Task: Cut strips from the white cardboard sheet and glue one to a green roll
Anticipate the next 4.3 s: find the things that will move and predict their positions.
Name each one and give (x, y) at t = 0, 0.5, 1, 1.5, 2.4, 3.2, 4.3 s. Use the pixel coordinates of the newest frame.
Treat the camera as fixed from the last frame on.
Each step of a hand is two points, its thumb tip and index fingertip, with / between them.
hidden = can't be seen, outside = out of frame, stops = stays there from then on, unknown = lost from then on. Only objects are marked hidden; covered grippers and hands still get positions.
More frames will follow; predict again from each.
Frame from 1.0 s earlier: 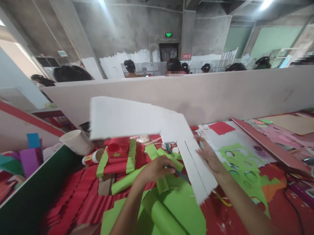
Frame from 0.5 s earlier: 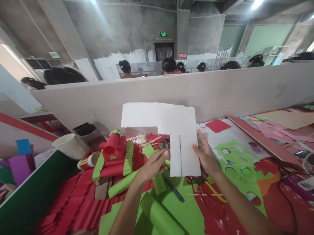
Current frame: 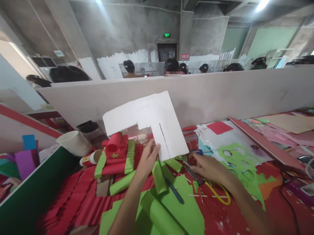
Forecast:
white L-shaped cardboard sheet: (151, 116) (151, 115) (145, 116) (137, 114) (143, 115) (145, 117) (144, 118)
scissors with red and yellow handles: (205, 185) (196, 177) (199, 177) (185, 177) (181, 169) stops
right hand: (193, 168)/(191, 161) (210, 195)/(193, 176) (206, 191)/(194, 180) (188, 188)/(180, 175) (178, 174)/(174, 166) (178, 173)/(173, 165) (175, 172)/(174, 169)

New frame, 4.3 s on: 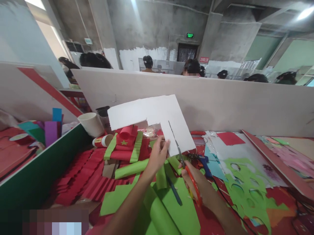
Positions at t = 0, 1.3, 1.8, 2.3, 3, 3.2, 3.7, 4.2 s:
left hand: (171, 140)/(170, 142) (175, 142)/(173, 144) (176, 144)/(176, 144) (177, 143)/(176, 145) (176, 143)/(176, 145) (176, 143)/(175, 146) (171, 139)/(167, 146) (173, 140)/(167, 147)

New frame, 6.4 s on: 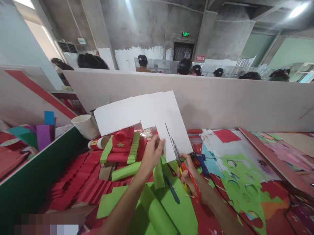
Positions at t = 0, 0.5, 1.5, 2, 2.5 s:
right hand: (184, 171)/(178, 157) (181, 171)/(178, 155) (174, 169)/(179, 158) (177, 167)/(179, 158) (182, 167)/(179, 158)

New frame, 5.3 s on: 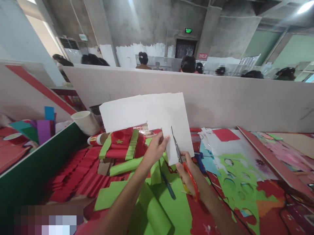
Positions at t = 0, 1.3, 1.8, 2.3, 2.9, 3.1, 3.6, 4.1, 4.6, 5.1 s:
right hand: (175, 163)/(178, 157) (179, 162)/(178, 158) (175, 163)/(180, 160) (176, 165)/(180, 160) (178, 160)/(180, 160) (177, 160)/(180, 159) (182, 162)/(178, 156) (180, 161)/(180, 156) (177, 162)/(179, 158) (176, 162)/(178, 160)

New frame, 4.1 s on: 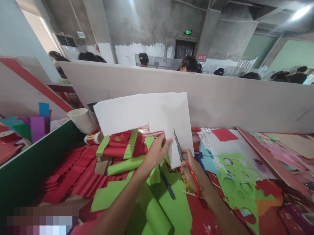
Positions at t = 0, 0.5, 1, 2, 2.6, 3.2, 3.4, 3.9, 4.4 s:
right hand: (181, 160)/(179, 155) (177, 161)/(179, 157) (176, 161)/(178, 159) (176, 169)/(177, 158) (180, 165)/(179, 156) (177, 163)/(176, 158) (179, 163)/(176, 159) (178, 162)/(177, 159) (181, 163)/(177, 157)

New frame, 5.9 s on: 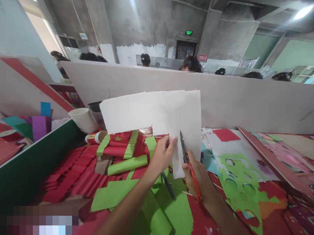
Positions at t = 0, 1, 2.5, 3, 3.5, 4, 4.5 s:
white L-shaped cardboard sheet: (164, 116) (164, 117) (142, 114) (144, 123) (190, 137) (163, 137) (165, 134)
scissors with red and yellow handles: (188, 164) (189, 163) (207, 170) (208, 149) (229, 151) (227, 147) (197, 162)
left hand: (176, 137)/(171, 147) (177, 137)/(172, 146) (144, 120)/(147, 130) (162, 131)/(168, 137) (161, 128)/(167, 132) (157, 131)/(156, 128) (157, 131)/(157, 129)
right hand: (181, 162)/(180, 159) (184, 159)/(182, 161) (209, 166)/(204, 162) (203, 147)/(201, 143) (221, 144)/(225, 141) (227, 139)/(220, 139) (195, 158)/(185, 160)

